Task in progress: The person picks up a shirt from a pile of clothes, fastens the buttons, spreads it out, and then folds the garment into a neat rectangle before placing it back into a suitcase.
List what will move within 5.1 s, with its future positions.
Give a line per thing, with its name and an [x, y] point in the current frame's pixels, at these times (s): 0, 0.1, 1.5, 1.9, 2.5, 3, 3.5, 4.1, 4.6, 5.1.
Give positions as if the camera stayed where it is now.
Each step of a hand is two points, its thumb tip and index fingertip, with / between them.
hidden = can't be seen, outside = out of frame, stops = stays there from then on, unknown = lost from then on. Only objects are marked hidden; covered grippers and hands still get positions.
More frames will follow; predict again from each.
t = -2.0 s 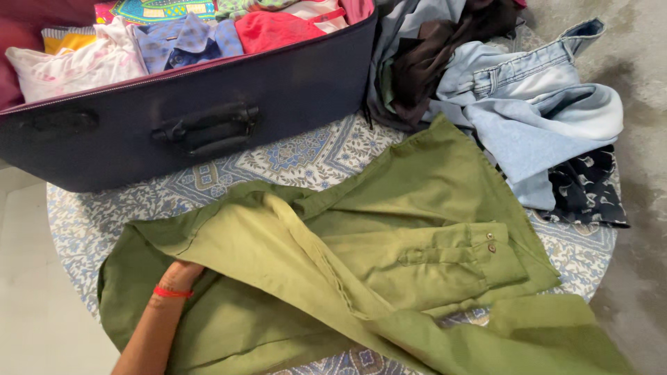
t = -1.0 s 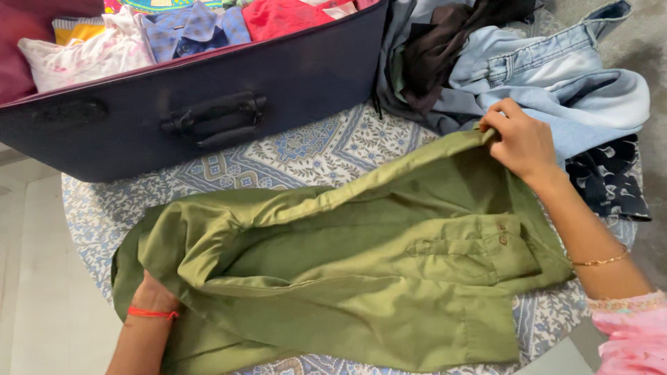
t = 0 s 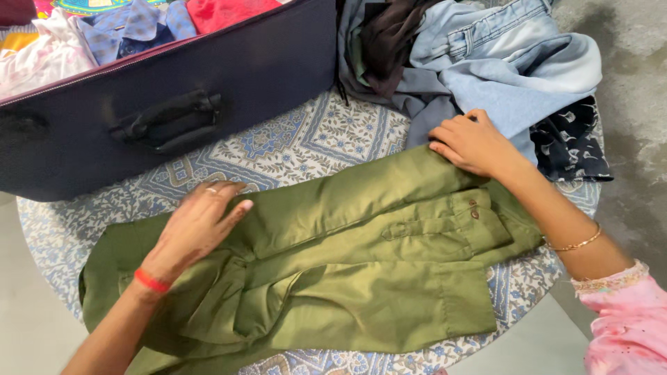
olive green button-up shirt: [313, 266] [312, 268] [311, 268] [308, 255] [312, 251] [329, 260] [337, 245] [311, 248] [304, 252] [315, 252]
left hand: [242, 206]/[235, 188] [255, 210]/[248, 185] [145, 268]/[138, 234] [132, 303]/[124, 272] [190, 341]/[180, 292] [137, 318]/[145, 309] [174, 252]/[170, 247] [149, 250]/[151, 238] [143, 245]/[145, 232] [135, 254]/[128, 246]
right hand: [433, 147]/[437, 138] [434, 145]/[446, 142] [375, 240]/[366, 214] [360, 353]/[351, 322] [431, 227]/[413, 219] [488, 303]/[448, 270] [464, 174]/[452, 169] [347, 239]/[333, 224] [256, 315]/[219, 309] [257, 361]/[222, 350]

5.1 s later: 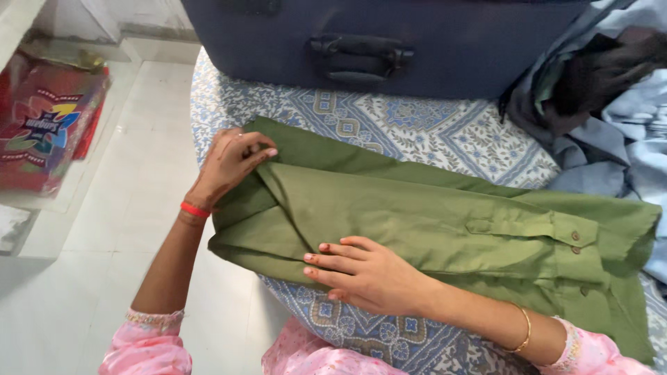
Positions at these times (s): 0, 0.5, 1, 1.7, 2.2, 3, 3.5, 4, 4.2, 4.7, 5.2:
olive green button-up shirt: [427, 234] [405, 235] [413, 236] [411, 219] [409, 216] [404, 216] [409, 222] [361, 219] stops
left hand: [276, 151]/[272, 142] [346, 228]/[360, 188] [409, 247]/[420, 203] [572, 284]/[564, 223] [573, 283]/[564, 223] [584, 287]/[575, 221] [559, 218]/[555, 200] [400, 204]/[433, 213] [403, 189]/[436, 202] [417, 175]/[414, 138] [391, 221]/[411, 217]
right hand: [334, 295]/[312, 268] [448, 250]/[463, 208] [570, 308]/[567, 298] [573, 350]/[598, 338] [573, 322]/[585, 301] [552, 276]/[569, 259] [588, 252]/[589, 226] [448, 239]/[449, 206] [441, 234]/[457, 194] [434, 244]/[437, 224] [446, 244]/[456, 237]

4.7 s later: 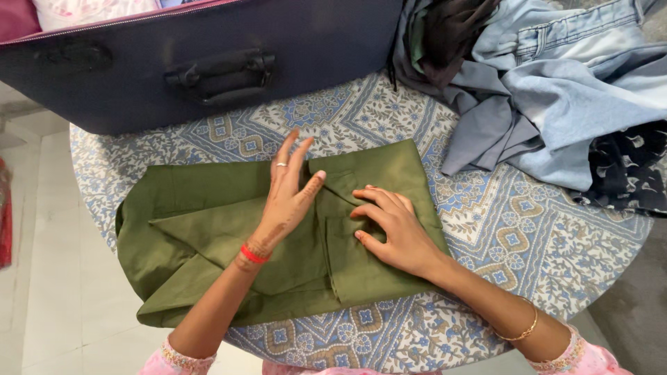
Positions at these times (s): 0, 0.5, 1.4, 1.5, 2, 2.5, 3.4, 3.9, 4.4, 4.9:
olive green button-up shirt: [281, 237] [277, 239] [282, 237] [284, 236] [291, 234] [389, 206] [319, 222] [311, 227] [315, 231] [313, 215]
left hand: [322, 175]/[309, 139] [314, 227]/[330, 218] [377, 280]/[382, 230] [377, 279]/[382, 229] [375, 279]/[379, 229] [432, 264]/[444, 212] [227, 203]/[245, 177] [211, 212]/[221, 184] [304, 220]/[282, 179] [307, 221]/[286, 184]
right hand: [359, 237]/[356, 216] [367, 234]/[373, 225] [408, 205]/[422, 165] [414, 208]/[431, 168] [416, 215]/[408, 175] [508, 172]/[496, 120] [291, 234]/[277, 185] [247, 252]/[238, 207] [323, 215]/[320, 168] [328, 216]/[326, 173]

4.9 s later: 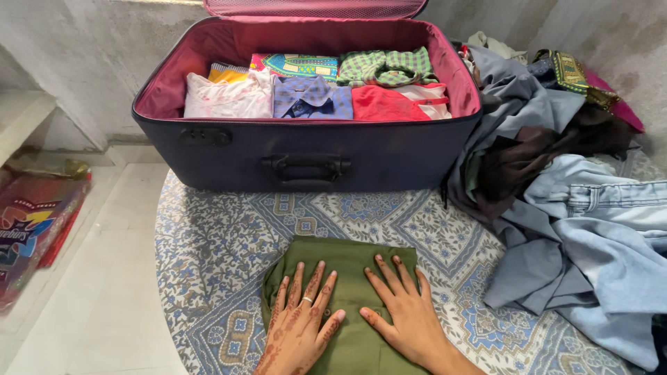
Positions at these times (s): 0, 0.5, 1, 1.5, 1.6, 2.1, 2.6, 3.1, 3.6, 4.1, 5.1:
olive green button-up shirt: [349, 307] [348, 310] [352, 313] [350, 314] [352, 315] [426, 226] [383, 315] [384, 321] [383, 322] [383, 320] [386, 316]
left hand: [342, 312]/[332, 271] [341, 314]/[330, 273] [341, 315]/[329, 274] [340, 314]/[326, 274] [338, 313]/[324, 273] [305, 283]/[328, 267] [308, 315]/[313, 296] [312, 363]/[312, 309] [412, 278]/[403, 234] [413, 260]/[414, 219] [352, 284]/[341, 244]
right hand: [363, 312]/[370, 269] [388, 305]/[406, 261] [419, 323]/[418, 302] [399, 323]/[405, 289] [397, 324]/[400, 293] [441, 232]/[401, 171] outside/[359, 357] outside [394, 369]/[401, 312] [390, 372]/[401, 315] [405, 316]/[422, 276]

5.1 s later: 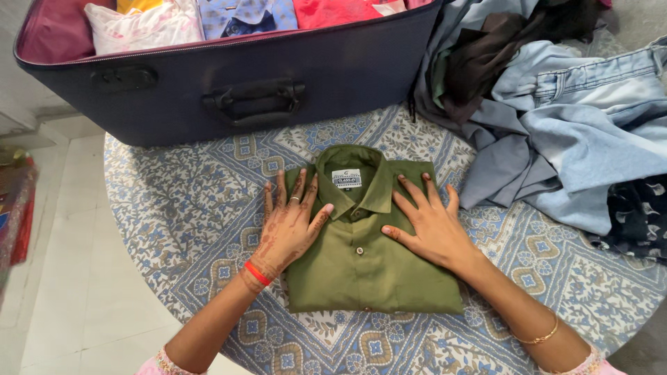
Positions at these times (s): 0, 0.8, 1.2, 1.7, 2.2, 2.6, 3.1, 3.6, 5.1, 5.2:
olive green button-up shirt: [367, 234] [370, 238] [370, 238] [369, 238] [368, 237] [369, 237] [366, 233] [364, 237] [326, 238] [324, 241]
left hand: [329, 211]/[312, 175] [341, 202]/[323, 167] [343, 196]/[332, 170] [348, 190]/[332, 160] [339, 195]/[323, 161] [323, 205]/[301, 172] [308, 245]/[282, 204] [304, 237]/[288, 201] [317, 173]/[342, 139] [301, 196]/[313, 151]
right hand: [384, 231]/[397, 192] [365, 207]/[382, 161] [370, 188]/[370, 169] [352, 182]/[363, 157] [370, 182]/[375, 158] [397, 196]/[411, 166] [417, 234]/[441, 200] [428, 221]/[432, 197] unknown

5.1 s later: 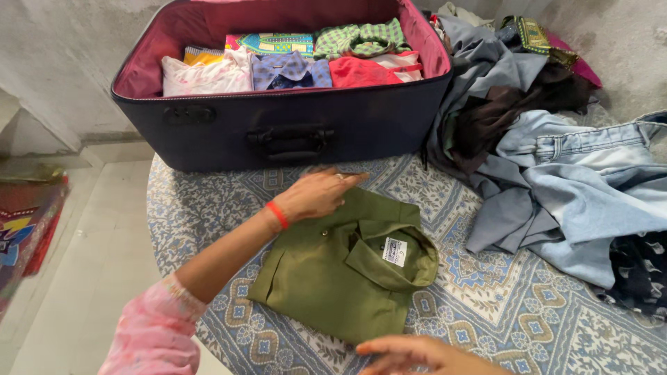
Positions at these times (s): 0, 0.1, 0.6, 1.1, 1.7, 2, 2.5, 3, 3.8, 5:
olive green button-up shirt: [342, 266] [341, 266] [346, 265] [350, 262] [346, 269] [320, 254] [265, 70] [228, 37] [237, 51] [238, 62]
left hand: [337, 205]/[362, 176] [323, 223]/[337, 184] [260, 326]/[237, 301] [324, 317]/[295, 287] [311, 307]/[249, 271] [250, 275]/[205, 218] [166, 59]/[163, 21] [178, 22]/[186, 20] [187, 35]/[189, 26] [216, 42]/[207, 54]

